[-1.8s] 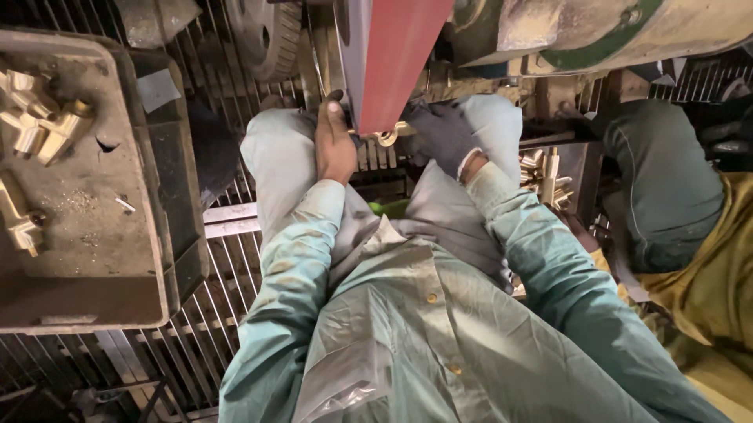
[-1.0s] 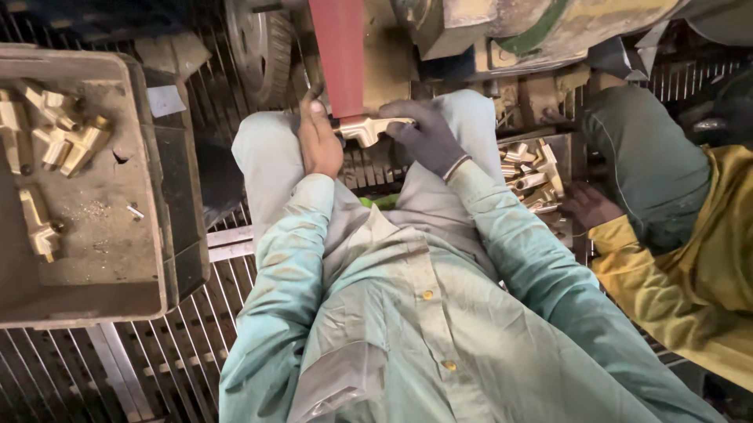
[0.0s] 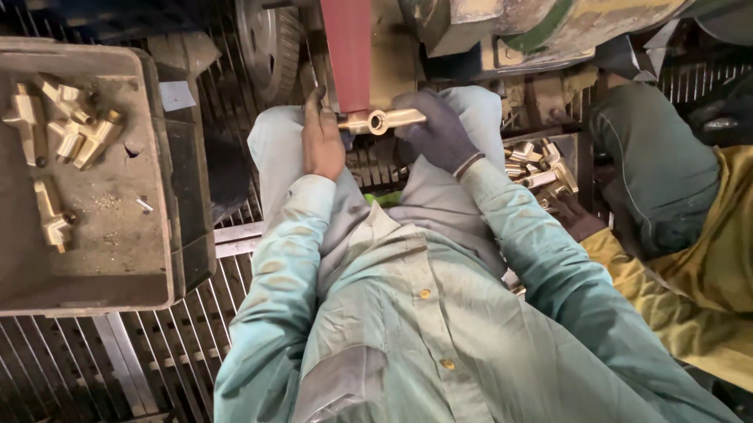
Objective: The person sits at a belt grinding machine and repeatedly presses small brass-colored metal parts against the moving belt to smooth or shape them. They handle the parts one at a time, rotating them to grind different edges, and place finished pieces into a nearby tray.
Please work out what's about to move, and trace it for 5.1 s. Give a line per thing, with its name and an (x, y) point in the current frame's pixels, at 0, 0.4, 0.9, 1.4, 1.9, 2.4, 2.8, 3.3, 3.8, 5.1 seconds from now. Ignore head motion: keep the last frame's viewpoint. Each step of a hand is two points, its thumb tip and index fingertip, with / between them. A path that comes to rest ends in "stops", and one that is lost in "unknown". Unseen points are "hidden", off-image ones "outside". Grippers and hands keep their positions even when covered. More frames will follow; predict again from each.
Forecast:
right hand: (401, 132)/(399, 107) (403, 126)/(403, 102) (399, 122)/(400, 106) (392, 111)/(398, 102) (389, 102)/(399, 113) (393, 109)/(384, 99) (404, 127)/(404, 108) (398, 107)/(402, 101) (395, 103)/(398, 113) (394, 128)/(389, 103)

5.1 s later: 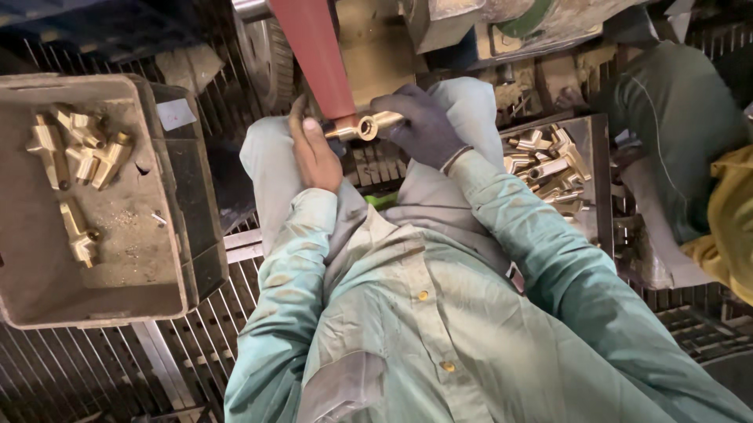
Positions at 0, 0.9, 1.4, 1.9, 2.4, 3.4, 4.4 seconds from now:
brass tee fitting: (367, 127) (368, 119) (367, 123) (363, 141) (374, 162) (439, 151) (368, 121)
small dark cloth pad: (306, 108) (308, 107) (311, 101) (314, 122) (322, 146) (282, 188) (337, 153)
left hand: (308, 120)/(300, 96) (311, 115)/(311, 98) (310, 112)/(313, 96) (315, 126)/(303, 103) (327, 151)/(316, 125) (301, 186)/(276, 157) (326, 134)/(331, 138)
right hand: (387, 131)/(379, 107) (384, 123)/(385, 114) (380, 108)/(382, 115) (384, 151)/(380, 133) (389, 165)/(381, 143) (457, 156)/(465, 136) (378, 133)/(369, 110)

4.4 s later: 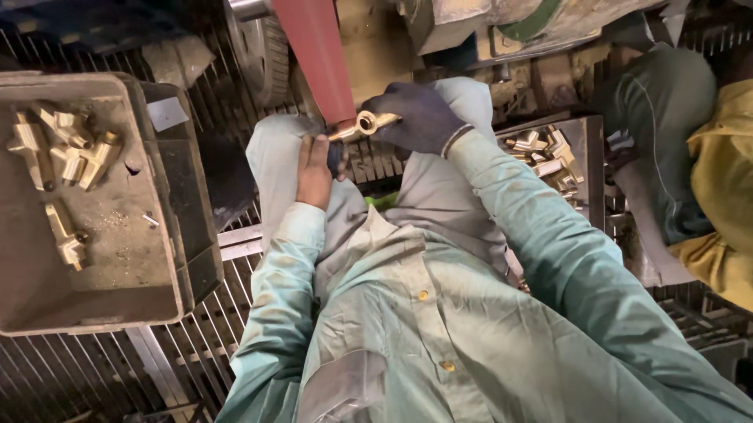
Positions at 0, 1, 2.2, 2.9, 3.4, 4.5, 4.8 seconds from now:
left hand: (322, 136)/(328, 140) (322, 127)/(334, 132) (316, 127)/(327, 129) (320, 123)/(333, 131) (322, 124)/(324, 122) (319, 123)/(329, 130) (320, 126)/(320, 122)
right hand: (376, 136)/(367, 112) (376, 123)/(366, 102) (376, 139)/(378, 111) (365, 126)/(375, 111) (366, 115)/(378, 124) (384, 132)/(383, 118) (380, 119)/(392, 130)

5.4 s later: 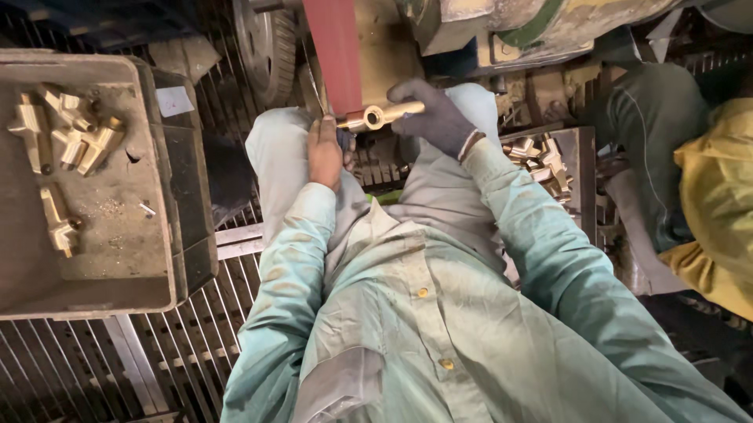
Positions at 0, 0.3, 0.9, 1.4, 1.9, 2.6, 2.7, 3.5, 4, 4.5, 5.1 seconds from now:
brass tee fitting: (375, 116) (369, 115) (372, 122) (368, 123) (374, 123) (364, 128) (363, 128) (371, 119) (371, 126) (376, 120) (375, 118)
left hand: (327, 116)/(339, 124) (325, 116)/(339, 126) (326, 118)/(337, 125) (318, 118)/(330, 128) (322, 117)/(333, 126) (324, 115)/(317, 116) (325, 115)/(319, 118) (319, 112)/(326, 116) (327, 115)/(331, 117) (328, 117)/(317, 103) (325, 113)/(321, 98)
right hand: (397, 128)/(396, 101) (394, 115)/(394, 107) (392, 102)/(396, 113) (387, 99)/(390, 117) (394, 140)/(396, 110) (391, 120)/(393, 118) (388, 112)/(391, 108) (396, 130)/(392, 106) (400, 113)/(400, 109) (394, 106)/(393, 107) (399, 114)/(400, 111)

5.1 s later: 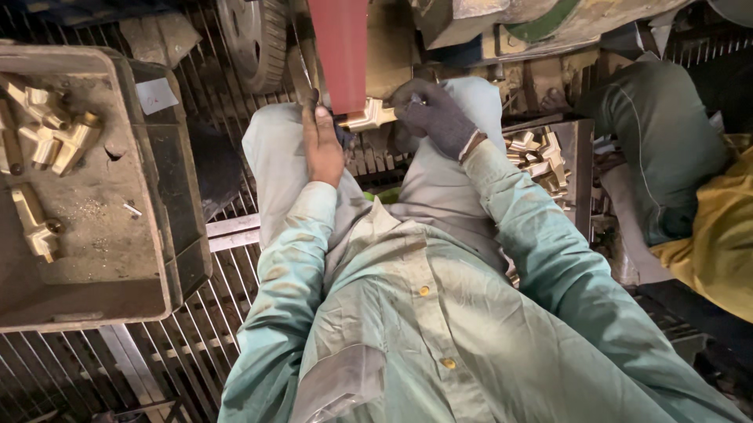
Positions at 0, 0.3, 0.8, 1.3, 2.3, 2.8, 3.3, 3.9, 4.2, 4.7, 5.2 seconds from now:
brass tee fitting: (372, 114) (374, 118) (377, 119) (385, 134) (563, 189) (555, 192) (556, 180) stops
brass tee fitting: (36, 102) (36, 102) (36, 102) (36, 102) (36, 102) (36, 102) (36, 102) (36, 102) (36, 102) (36, 102) (106, 203)
small dark cloth pad: (341, 134) (342, 134) (339, 133) (342, 140) (326, 139) (328, 137) (303, 133) (168, 166) (96, 169) (96, 143) (102, 217)
left hand: (320, 108)/(314, 92) (321, 108)/(317, 91) (321, 107)/(312, 91) (332, 115)/(316, 98) (306, 121)/(322, 117) (324, 118)/(324, 110) (321, 129)/(308, 118) (180, 145)/(166, 141) (106, 147)/(83, 150) (104, 126)/(70, 131) (119, 201)/(98, 199)
right hand: (398, 112)/(399, 108) (401, 104)/(395, 102) (398, 100)/(399, 119) (426, 138)/(424, 144) (547, 202)/(540, 206) (545, 212)/(548, 210) (547, 183)/(541, 177) (442, 150)/(444, 132) (444, 144)/(447, 126) (438, 147)/(441, 128) (433, 148)/(437, 129)

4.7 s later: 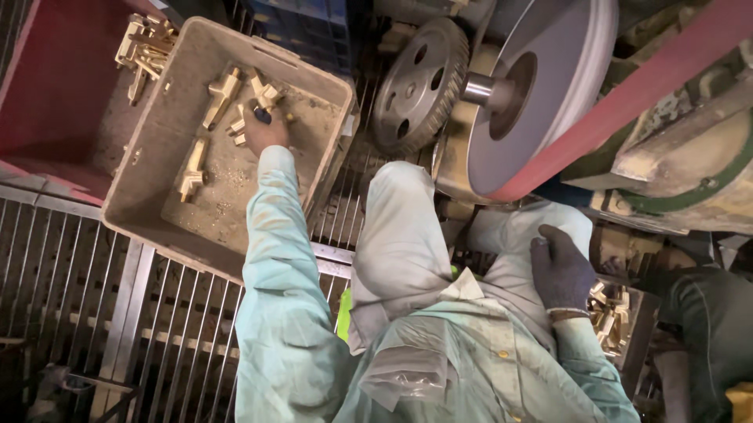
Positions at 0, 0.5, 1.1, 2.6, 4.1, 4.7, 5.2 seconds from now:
brass tee fitting: (265, 92) (269, 158) (387, 206) (476, 216) (525, 227) (519, 231) (524, 222)
small dark cloth pad: (262, 115) (243, 167) (317, 200) hidden (451, 215) (448, 220) (472, 219)
left hand: (277, 108)/(251, 100) (262, 162)/(249, 153) (343, 196)/(339, 185) (439, 176)/(435, 172) (463, 231)/(463, 204) (463, 233)/(462, 214) (489, 229)/(489, 208)
right hand: (537, 239)/(544, 226) (532, 238)/(539, 226) (535, 242)/(540, 227) (499, 241)/(494, 220) (528, 251)/(523, 226) (511, 241)/(521, 227) (528, 220)/(531, 201)

